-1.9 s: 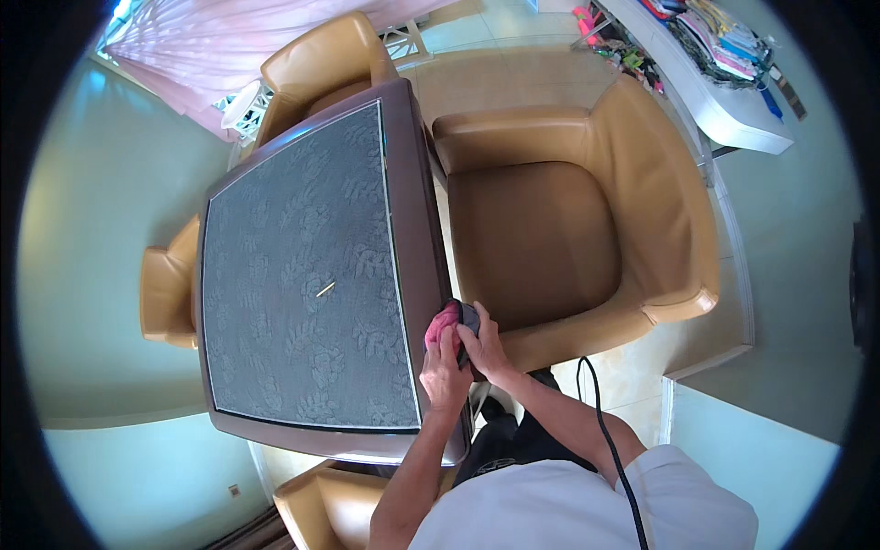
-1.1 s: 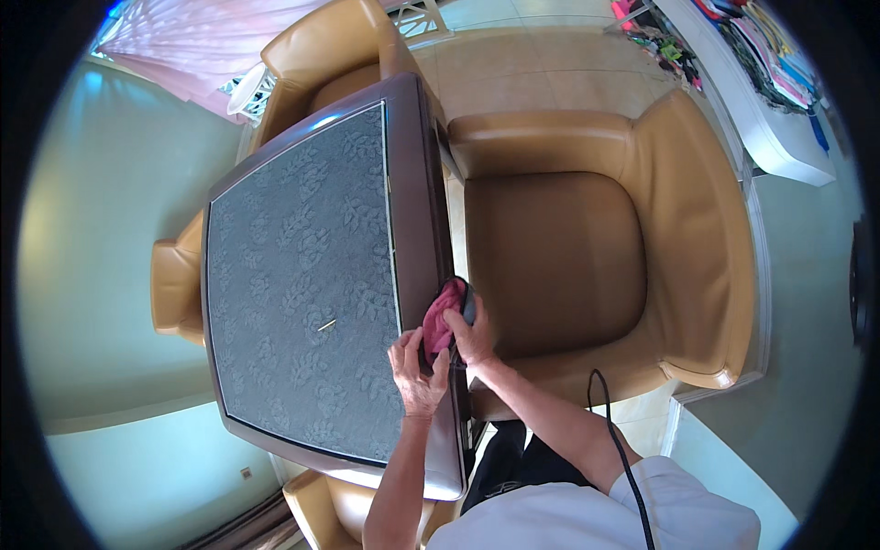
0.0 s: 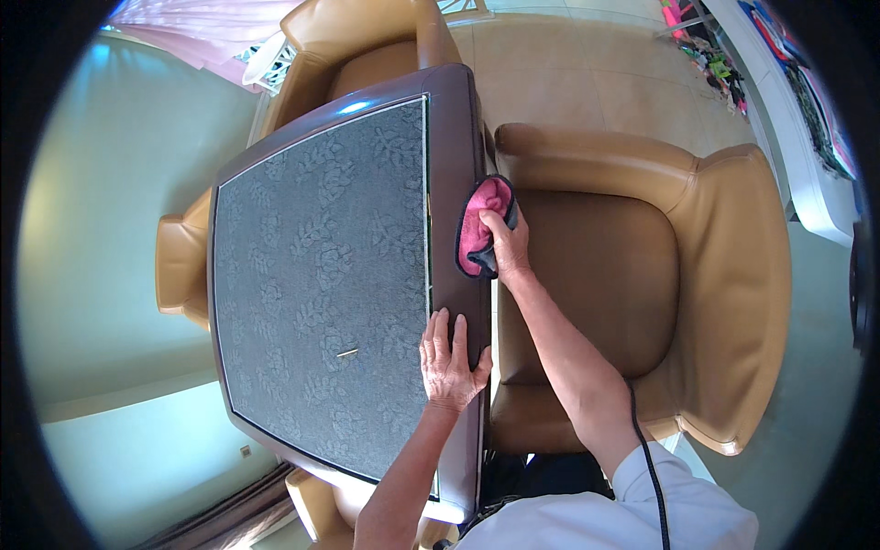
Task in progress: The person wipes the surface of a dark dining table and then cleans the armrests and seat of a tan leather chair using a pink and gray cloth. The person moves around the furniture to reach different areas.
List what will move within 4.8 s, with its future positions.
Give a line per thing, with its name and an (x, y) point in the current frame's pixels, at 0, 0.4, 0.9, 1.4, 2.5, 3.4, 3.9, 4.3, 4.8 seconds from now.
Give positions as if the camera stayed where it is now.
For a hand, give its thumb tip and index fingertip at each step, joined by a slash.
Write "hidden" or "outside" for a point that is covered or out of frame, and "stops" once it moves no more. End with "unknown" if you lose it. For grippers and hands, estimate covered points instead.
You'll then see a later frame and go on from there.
pink and gray cloth: (485, 224) (501, 306) (464, 256) (442, 232) (489, 434) (505, 409) (590, 408) (624, 400) (597, 397)
left hand: (483, 346)/(457, 318) (482, 348)/(458, 318) (488, 349)/(462, 318) (485, 346)/(456, 315) (477, 370)/(457, 350) (518, 483)/(512, 467) (587, 442)/(578, 419) (616, 444)/(609, 421) (610, 432)/(602, 402)
right hand: (481, 212)/(483, 201) (496, 291)/(496, 286) (454, 280)/(461, 249) (448, 257)/(438, 227) (485, 436)/(494, 415) (504, 417)/(502, 398) (586, 419)/(588, 401) (615, 410)/(624, 390) (599, 414)/(599, 392)

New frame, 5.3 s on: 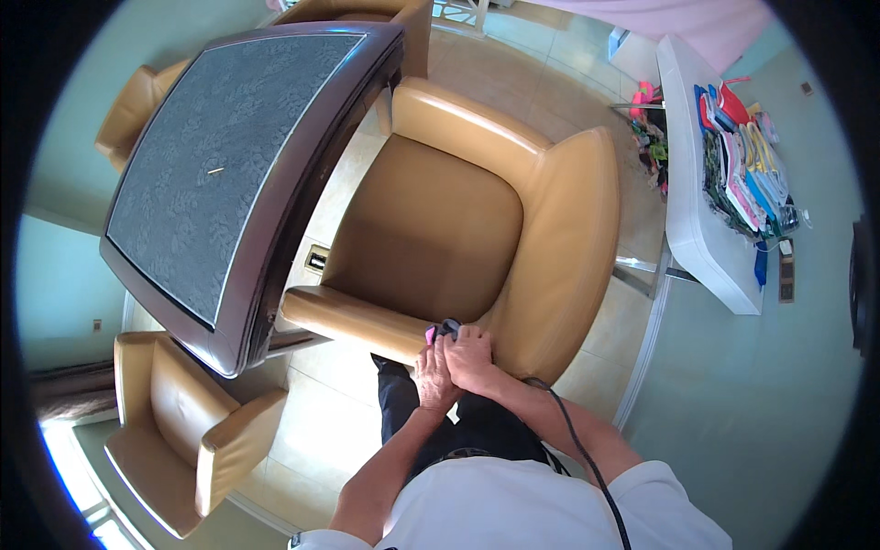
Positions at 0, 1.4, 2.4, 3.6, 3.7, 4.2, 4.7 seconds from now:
pink and gray cloth: (444, 331) (509, 350) (471, 331) (471, 338) (469, 337) (452, 342) (441, 336)
left hand: (462, 367)/(441, 335) (548, 353)/(524, 305) (486, 336)/(478, 314) (485, 343)/(480, 321) (481, 344)/(479, 318) (476, 331)/(467, 327) (463, 342)/(462, 326)
right hand: (446, 355)/(451, 342) (532, 331)/(540, 312) (524, 328)/(526, 322) (535, 329)/(536, 325) (536, 327)/(536, 323) (526, 322)/(528, 319) (515, 320)/(522, 319)

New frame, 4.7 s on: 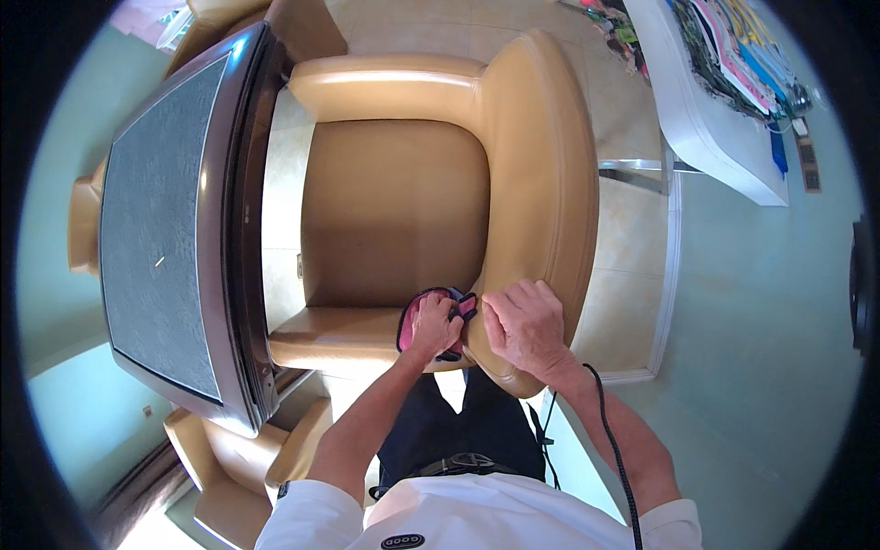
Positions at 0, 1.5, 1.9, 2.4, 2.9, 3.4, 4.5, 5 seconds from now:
pink and gray cloth: (435, 320) (408, 324) (423, 325) (410, 317) (438, 320) (374, 324) (405, 319) (324, 313)
left hand: (459, 319)/(454, 301) (427, 317)/(427, 307) (436, 326)/(436, 305) (415, 326)/(414, 309) (441, 329)/(443, 309) (380, 328)/(378, 317) (403, 326)/(400, 317) (330, 317)/(325, 304)
right hand: (488, 308)/(495, 306) (426, 325)/(429, 322) (430, 326)/(432, 318) (427, 321)/(432, 316) (431, 317)/(436, 311) (433, 318)/(437, 317) (418, 320)/(421, 319) (415, 322)/(418, 321)

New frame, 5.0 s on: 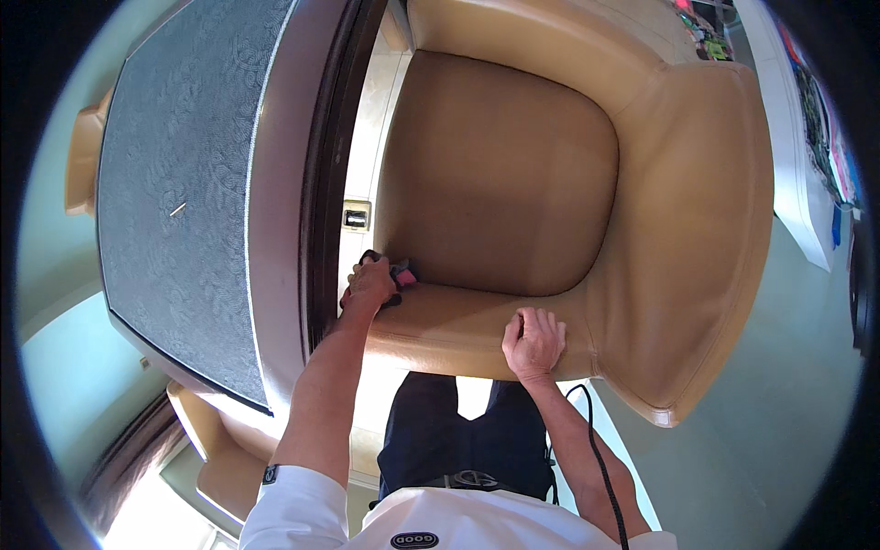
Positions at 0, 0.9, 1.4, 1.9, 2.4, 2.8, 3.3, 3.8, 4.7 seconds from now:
pink and gray cloth: (382, 279) (467, 312) (423, 304) (398, 327) (451, 335) (426, 328) (414, 304) (422, 308) (411, 311)
left hand: (391, 285)/(384, 268) (475, 329)/(475, 298) (446, 344)/(424, 308) (422, 331)/(381, 338) (425, 326)/(417, 320) (412, 319)/(400, 317) (380, 301)/(387, 295) (411, 306)/(393, 297) (409, 307)/(404, 299)
right hand: (516, 316)/(519, 315) (523, 312)/(527, 310) (525, 300)/(527, 300) (473, 301)/(475, 292) (434, 302)/(447, 281) (425, 295)/(438, 274) (424, 287)/(438, 263) stops

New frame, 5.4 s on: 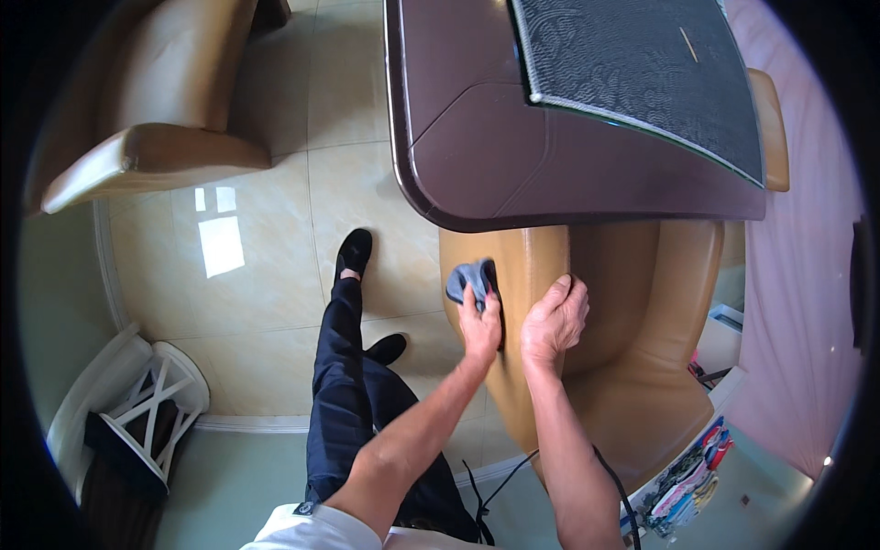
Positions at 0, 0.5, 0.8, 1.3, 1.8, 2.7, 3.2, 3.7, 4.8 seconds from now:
pink and gray cloth: (473, 287) (462, 289) (470, 305) (470, 299) (460, 357) (451, 321) (473, 355) (478, 375) (440, 237)
left hand: (492, 291)/(469, 276) (478, 292)/(461, 278) (485, 308)/(471, 291) (483, 304)/(475, 288) (439, 394)/(471, 376) (482, 382)/(511, 387) (485, 396)/(488, 409) (488, 399)/(490, 407) (499, 400)/(496, 402)
right hand: (560, 275)/(567, 276) (550, 273)/(558, 273) (542, 273)/(553, 274) (531, 289)/(547, 288) (464, 384)/(465, 357) (469, 321)/(478, 303) (473, 362)/(473, 350) (479, 380)/(477, 370) (441, 263)/(440, 236)

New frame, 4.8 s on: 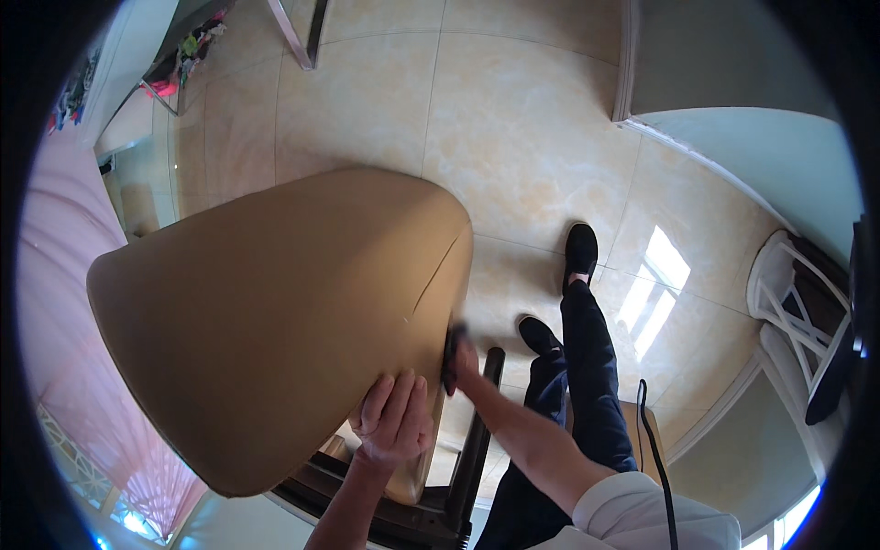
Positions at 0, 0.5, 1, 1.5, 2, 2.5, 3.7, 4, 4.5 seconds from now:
pink and gray cloth: (454, 355) (441, 294) (418, 277) (342, 312) (239, 374) (424, 265) (175, 281) (196, 264) (242, 261)
left hand: (415, 407)/(417, 380) (427, 392)/(425, 365) (424, 383)/(423, 365) (428, 381)/(424, 366) (212, 391)/(176, 365) (206, 354)/(183, 326) (185, 317)/(132, 305) (183, 303)/(146, 302) (174, 279)/(169, 282)
right hand: (458, 330)/(454, 340) (441, 294)/(440, 287) (411, 273)/(414, 258) (341, 319)/(331, 277) (266, 360)/(246, 309) (414, 253)/(419, 246) (176, 282)/(159, 260) (193, 267)/(186, 249) (236, 256)/(234, 248)

